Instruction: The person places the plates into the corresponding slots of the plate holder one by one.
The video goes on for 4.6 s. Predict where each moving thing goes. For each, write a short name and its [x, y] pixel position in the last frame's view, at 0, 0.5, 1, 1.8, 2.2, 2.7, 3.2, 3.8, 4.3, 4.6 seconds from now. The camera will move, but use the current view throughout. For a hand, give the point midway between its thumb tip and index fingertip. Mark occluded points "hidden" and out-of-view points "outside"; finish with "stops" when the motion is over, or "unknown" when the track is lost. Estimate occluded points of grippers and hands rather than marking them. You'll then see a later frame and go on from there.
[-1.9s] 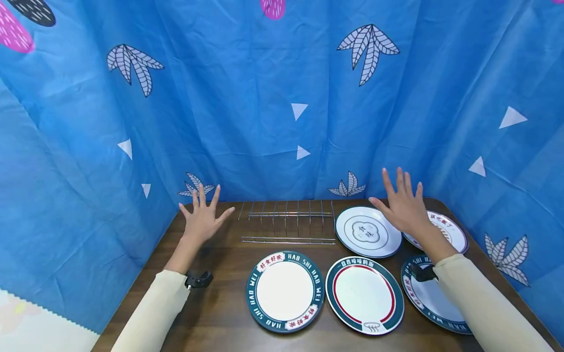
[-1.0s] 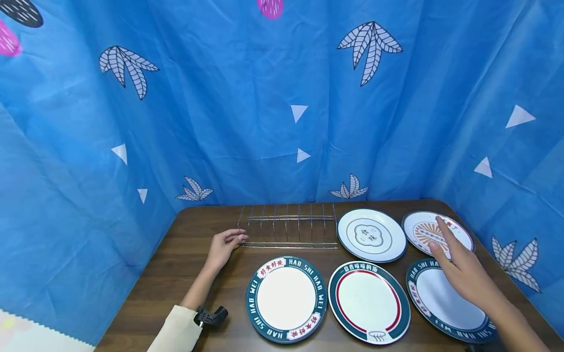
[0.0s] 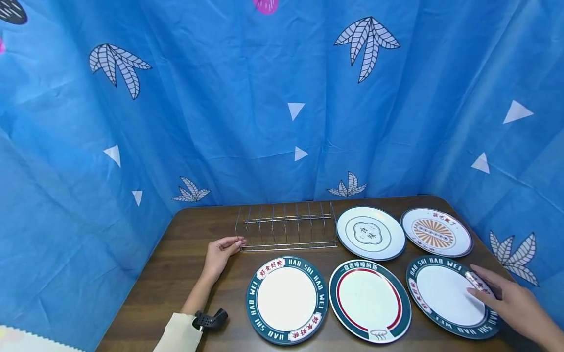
white plate with lettered dark green rim: [453, 296] [451, 299] [452, 297] [435, 264] [409, 252] [380, 237] [350, 226] [313, 213] [283, 211] [270, 211]
right hand: [474, 281] [474, 292] [482, 281] [473, 248] [446, 236] [410, 219] [375, 206] [333, 192] [296, 190] [278, 191]

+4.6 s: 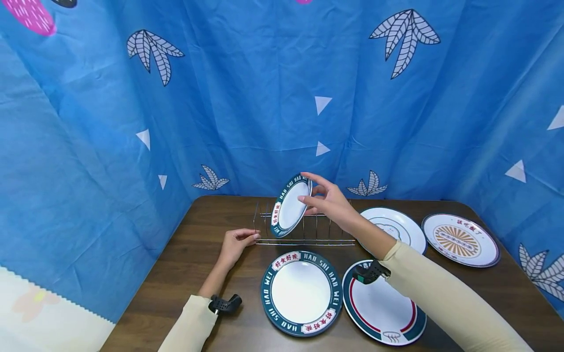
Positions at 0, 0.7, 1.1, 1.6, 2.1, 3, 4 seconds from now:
white plate with lettered dark green rim: [291, 205] [276, 209] stops
right hand: [300, 186] [272, 190] [268, 195] [268, 195] [286, 206] [352, 210] [444, 193]

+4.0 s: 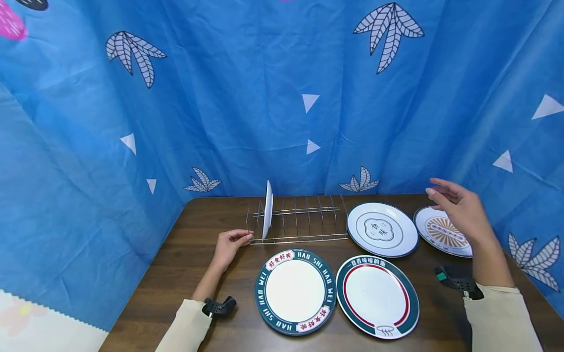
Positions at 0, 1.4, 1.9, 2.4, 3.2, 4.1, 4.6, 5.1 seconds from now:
white plate with orange sunburst pattern: [447, 233] [450, 231] hidden hidden [449, 204] [415, 194] [386, 192] [359, 199]
right hand: [434, 186] [482, 229] unknown

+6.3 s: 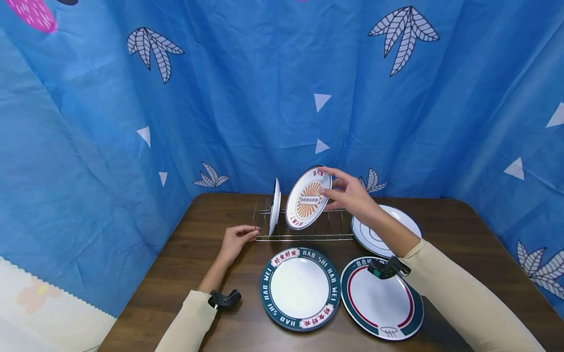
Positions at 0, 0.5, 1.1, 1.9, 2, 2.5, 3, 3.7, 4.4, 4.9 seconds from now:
white plate with orange sunburst pattern: [309, 198] [296, 199] [287, 206] stops
right hand: [320, 180] [301, 179] [284, 186] [284, 190] [286, 190] [305, 197] [335, 214] [381, 231] [413, 254] [415, 271]

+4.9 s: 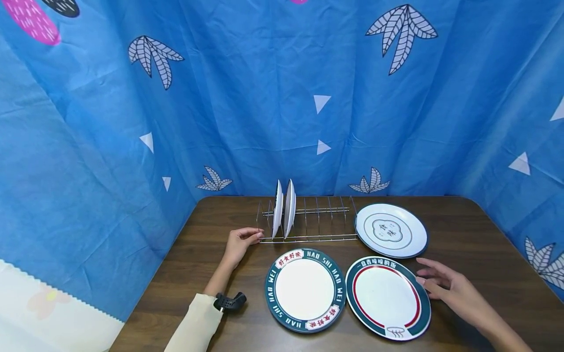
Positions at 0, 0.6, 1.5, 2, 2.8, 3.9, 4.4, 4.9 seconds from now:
green-rimmed plate with red ring: [388, 298] [388, 300] [388, 282] [380, 249] [348, 217] [310, 204] [302, 206] [301, 208]
right hand: [420, 270] [412, 286] [415, 258] [409, 227] [371, 196] [316, 186] [302, 188] [298, 191]

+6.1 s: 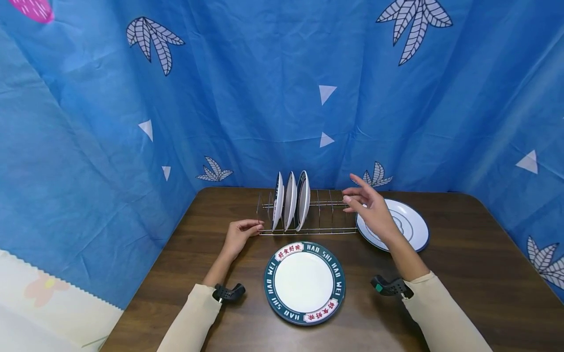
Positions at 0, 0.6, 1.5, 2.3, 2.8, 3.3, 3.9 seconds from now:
white plate with flower-shaped emblem: [394, 226] [394, 226] [394, 226] [394, 227] [397, 229] [398, 226] [405, 219]
right hand: [349, 185] [390, 177] [428, 198] [422, 214] [422, 221] [423, 219] [429, 201]

